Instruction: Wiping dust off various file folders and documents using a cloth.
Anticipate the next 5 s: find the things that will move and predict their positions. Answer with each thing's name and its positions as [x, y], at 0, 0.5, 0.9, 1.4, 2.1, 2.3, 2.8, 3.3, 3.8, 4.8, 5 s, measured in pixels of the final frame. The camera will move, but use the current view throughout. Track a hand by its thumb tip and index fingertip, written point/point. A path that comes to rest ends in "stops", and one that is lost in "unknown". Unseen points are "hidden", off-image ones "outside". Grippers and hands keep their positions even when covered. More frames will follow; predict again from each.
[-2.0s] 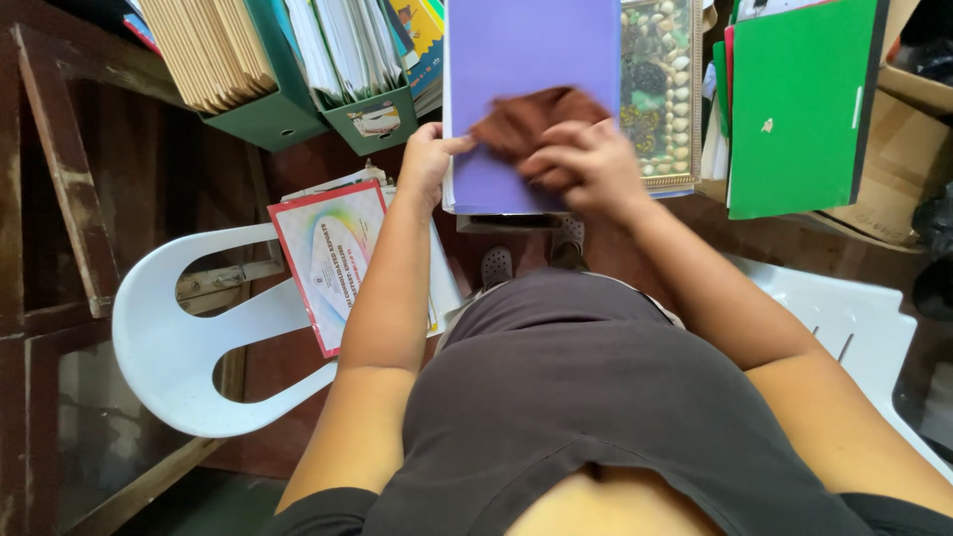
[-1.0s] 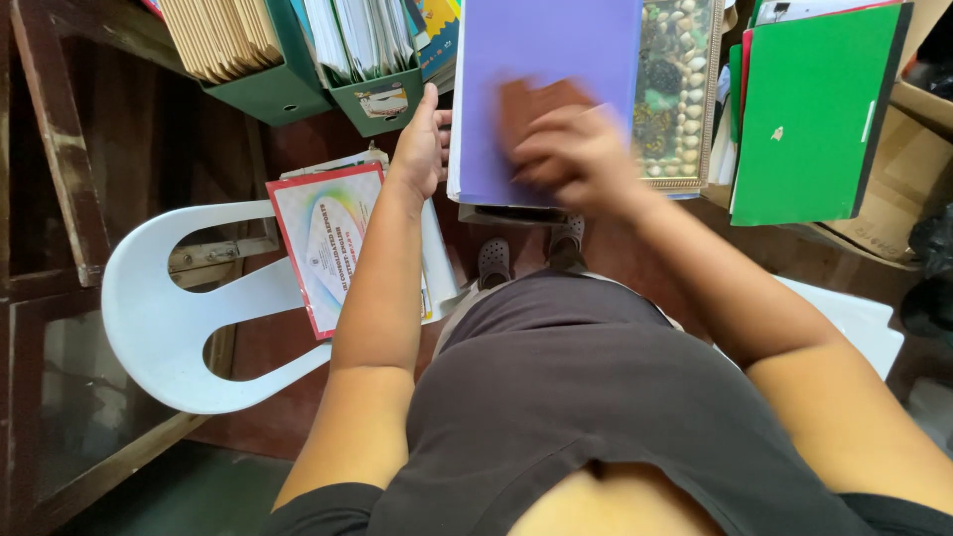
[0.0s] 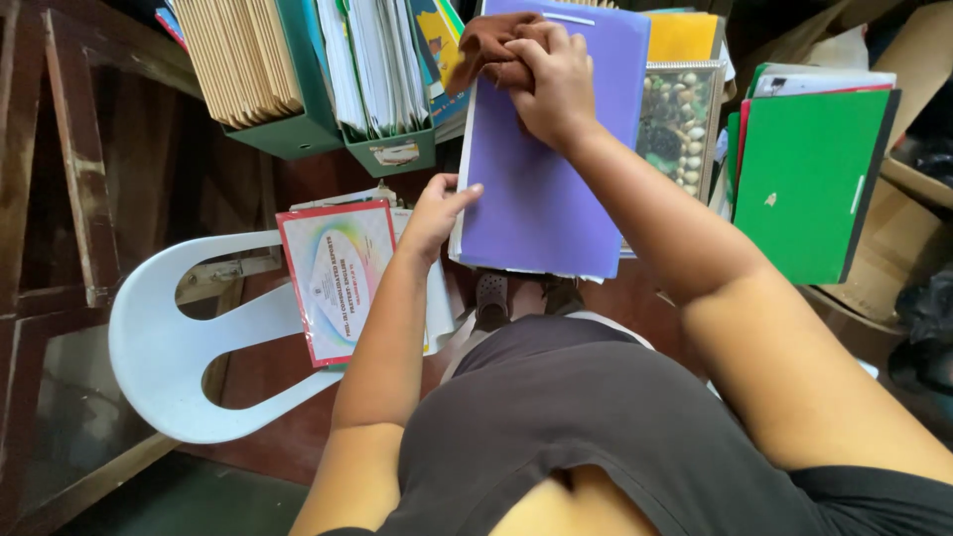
brown cloth: [494, 49] outside [474, 110] [623, 45] [587, 140] [479, 206] [651, 218] [546, 151] [464, 190] [552, 131] [508, 184]
purple reading development plan folder: [551, 141] [555, 139] [558, 131] [548, 135] [538, 147] [534, 153] [531, 166] [533, 145] [526, 143] [526, 149] [529, 155]
left hand: [478, 185]/[469, 183] [484, 188]/[475, 188] [467, 171]/[462, 160] [472, 157]/[468, 176] [459, 197]/[457, 196] [451, 202]/[454, 197] [453, 196]/[450, 195] [457, 195]/[454, 193] [444, 242]/[449, 203] [454, 240]/[448, 193] [444, 200]/[449, 193]
right hand: [503, 81]/[505, 49] [564, 12]/outside [477, 157]/[464, 134] [629, 74]/[614, 69] [590, 165]/[587, 148] [490, 256]/[476, 231] [654, 228]/[658, 220] [560, 188]/[550, 168] [461, 239]/[451, 212] [549, 181]/[547, 157] [511, 241]/[501, 215]

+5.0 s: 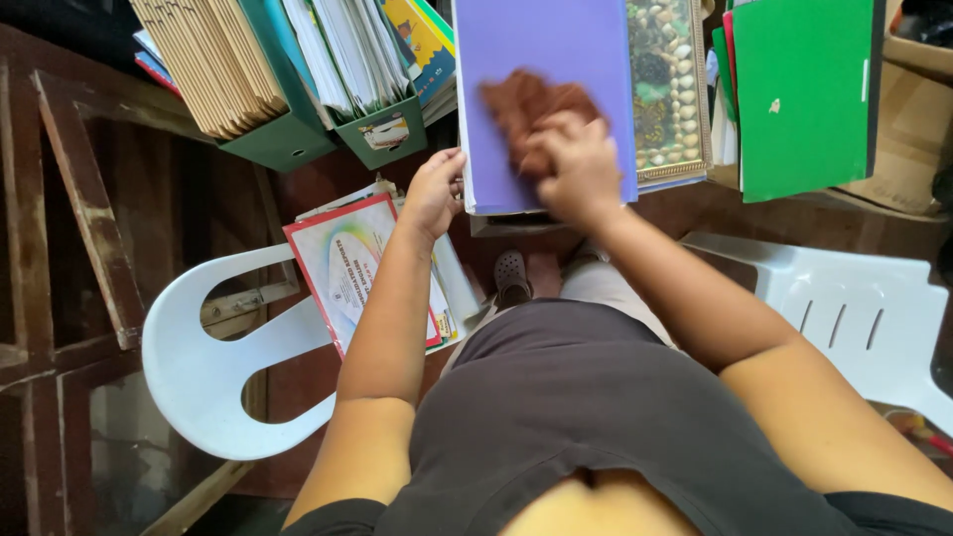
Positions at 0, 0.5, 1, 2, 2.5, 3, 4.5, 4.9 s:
brown cloth: [533, 116] [617, 97] [630, 97] outside [673, 71] [632, 145] [620, 77] [601, 58]
purple reading development plan folder: [545, 89] [542, 85] [603, 48] outside [571, 55] [542, 62] [550, 84] [549, 100]
left hand: [467, 154]/[469, 150] [490, 151]/[483, 146] [599, 82]/[586, 90] [734, 72]/outside [638, 157]/[580, 107] [601, 159]/[550, 112] [600, 150]/[610, 134] [550, 141]/[556, 95]
right hand: [546, 177]/[532, 150] [628, 139]/[624, 115] [610, 23]/[608, 32] outside [640, 80]/[622, 68] [589, 116]/[595, 96] [645, 51]/[610, 41] [626, 35]/[599, 25]

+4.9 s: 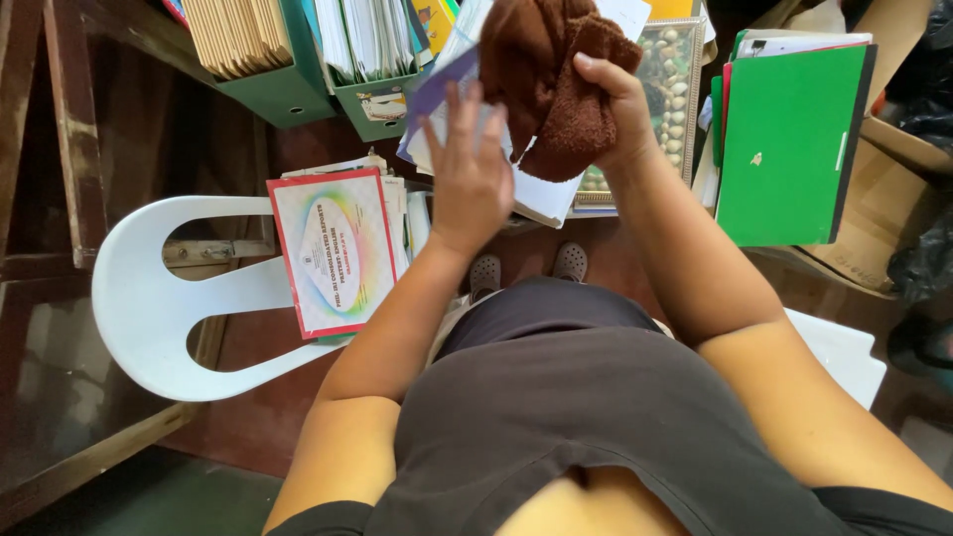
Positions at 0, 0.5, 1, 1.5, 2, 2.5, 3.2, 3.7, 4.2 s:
brown cloth: [554, 82] [582, 100] [536, 89] outside [584, 13] [526, 78] outside [476, 31] [504, 61]
purple reading development plan folder: [499, 112] [449, 70] [459, 50] [463, 42] [459, 39] [453, 38] [458, 54] [459, 60] [472, 51]
left hand: [497, 152]/[504, 108] [459, 145]/[435, 95] [497, 165]/[493, 97] [512, 167]/[491, 109] [517, 180]/[488, 112] [501, 172]/[481, 112] [512, 187]/[496, 114] [514, 178]/[496, 133] [509, 184]/[492, 130]
right hand: [576, 64]/[557, 51] [590, 84]/[583, 39] [525, 159]/[503, 109] [553, 56]/[559, 9] [554, 79]/[559, 33] [514, 152]/[505, 105] [495, 29]/outside [485, 91]/[462, 61] [509, 122]/[486, 88]

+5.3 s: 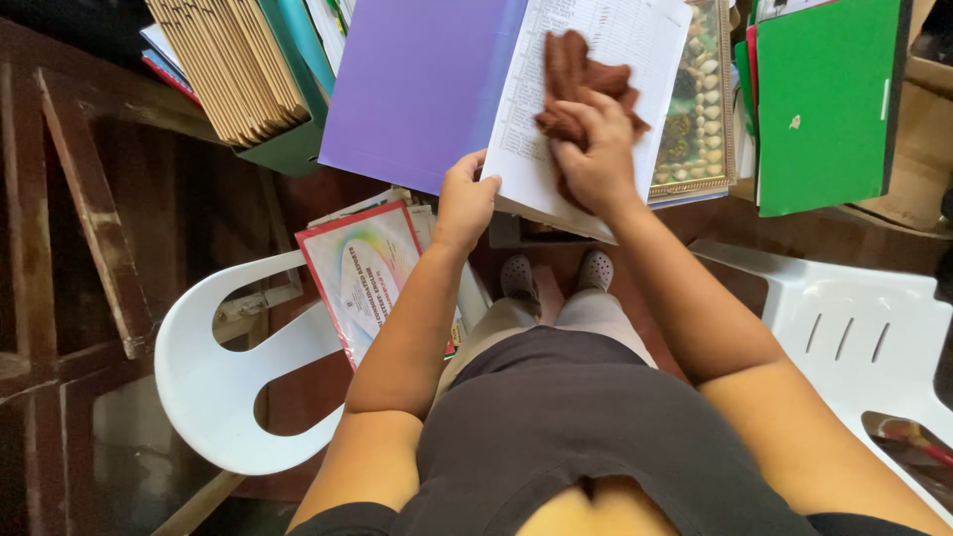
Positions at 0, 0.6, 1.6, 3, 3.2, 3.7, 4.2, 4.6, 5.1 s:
brown cloth: [587, 98] [675, 105] [535, 127] [701, 88] [702, 54] [697, 92] [677, 86] [655, 11] [664, 68]
purple reading development plan folder: [503, 92] [493, 81] [501, 74] [474, 73] [487, 64] [496, 63] [502, 60] [501, 56] [498, 67]
left hand: [493, 181]/[502, 149] [480, 168]/[478, 141] [478, 184]/[482, 157] [619, 141]/[578, 81] [625, 153]/[599, 56] [619, 158]/[609, 64] [621, 156]/[611, 63] [622, 150]/[611, 57] [618, 155]/[607, 66]
right hand: [560, 139]/[556, 105] [678, 142]/[667, 123] [537, 193]/[516, 152] [701, 85]/[718, 52] [692, 78]/[725, 24] [704, 107]/[716, 65] [694, 88]/[696, 56] [666, 31]/[654, 2] [674, 96]/[667, 64]

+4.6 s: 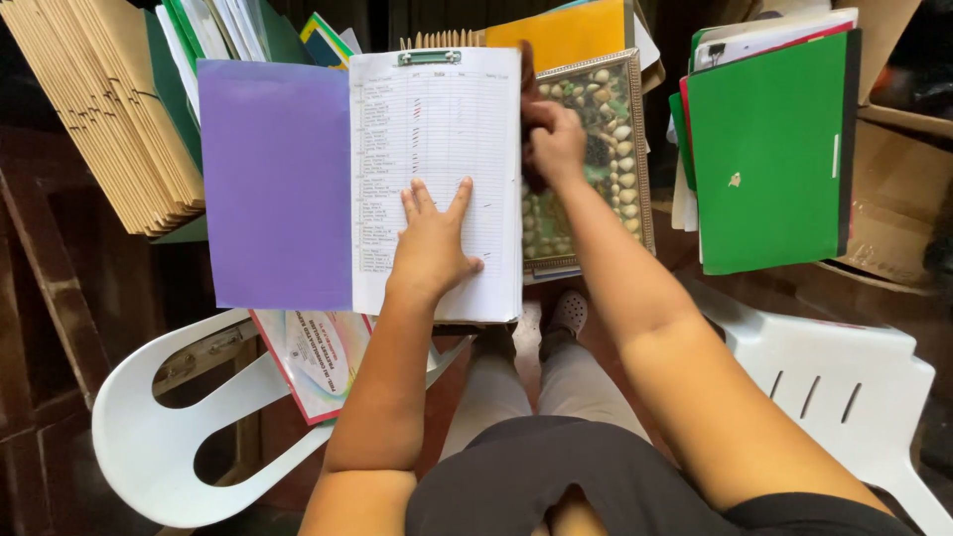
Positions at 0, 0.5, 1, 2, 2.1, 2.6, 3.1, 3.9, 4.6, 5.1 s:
brown cloth: [532, 116] [542, 170] [527, 238] [502, 212] [445, 215] [383, 224] [286, 227] [354, 89] [335, 192] [293, 256]
purple reading development plan folder: [357, 185] [360, 191] [363, 187] [363, 194] [365, 194] [341, 214] [331, 219] [343, 188] [333, 194] [300, 238]
left hand: [482, 267]/[466, 179] [482, 269]/[466, 186] [489, 267]/[467, 191] [458, 241]/[442, 205] [433, 256]/[436, 211] [409, 284]/[337, 210] [310, 278]/[291, 228] [364, 134]/[362, 93] [338, 252]/[347, 208] [311, 293]/[290, 256]
right hand: [543, 134]/[530, 107] [556, 195]/[544, 167] [535, 281]/[532, 258] [498, 236]/[497, 202] [450, 258]/[436, 223] [392, 242]/[387, 185] [343, 224]/[355, 174] [407, 207]/[427, 154] [409, 205]/[430, 153] [405, 199]/[416, 176]

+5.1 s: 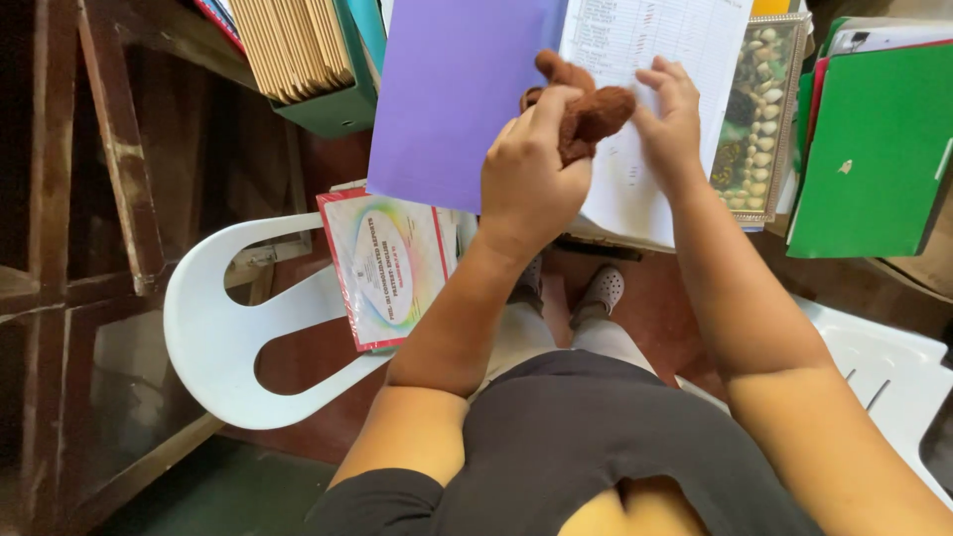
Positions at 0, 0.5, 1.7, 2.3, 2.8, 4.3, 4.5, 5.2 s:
brown cloth: [578, 107] [681, 112] [402, 1] [398, 11] outside [807, 125] [764, 113] [718, 130]
purple reading development plan folder: [554, 92] [554, 92] [571, 82] [573, 94] [559, 77] [652, 94] [650, 93] [653, 128]
left hand: [576, 153]/[577, 106] [669, 200]/[681, 102] [395, 68]/[389, 51] [393, 85]/[390, 78] [392, 139]/[384, 155] [661, 169]/[647, 145] [574, 124]/[530, 81] [595, 147]/[565, 87]
right hand: [625, 95]/[633, 75] [682, 135]/[691, 84] [456, 31]/[412, 6] [439, 36]/[434, 7] outside [814, 124]/[851, 100] [767, 106]/[815, 84] [709, 147]/[742, 94]

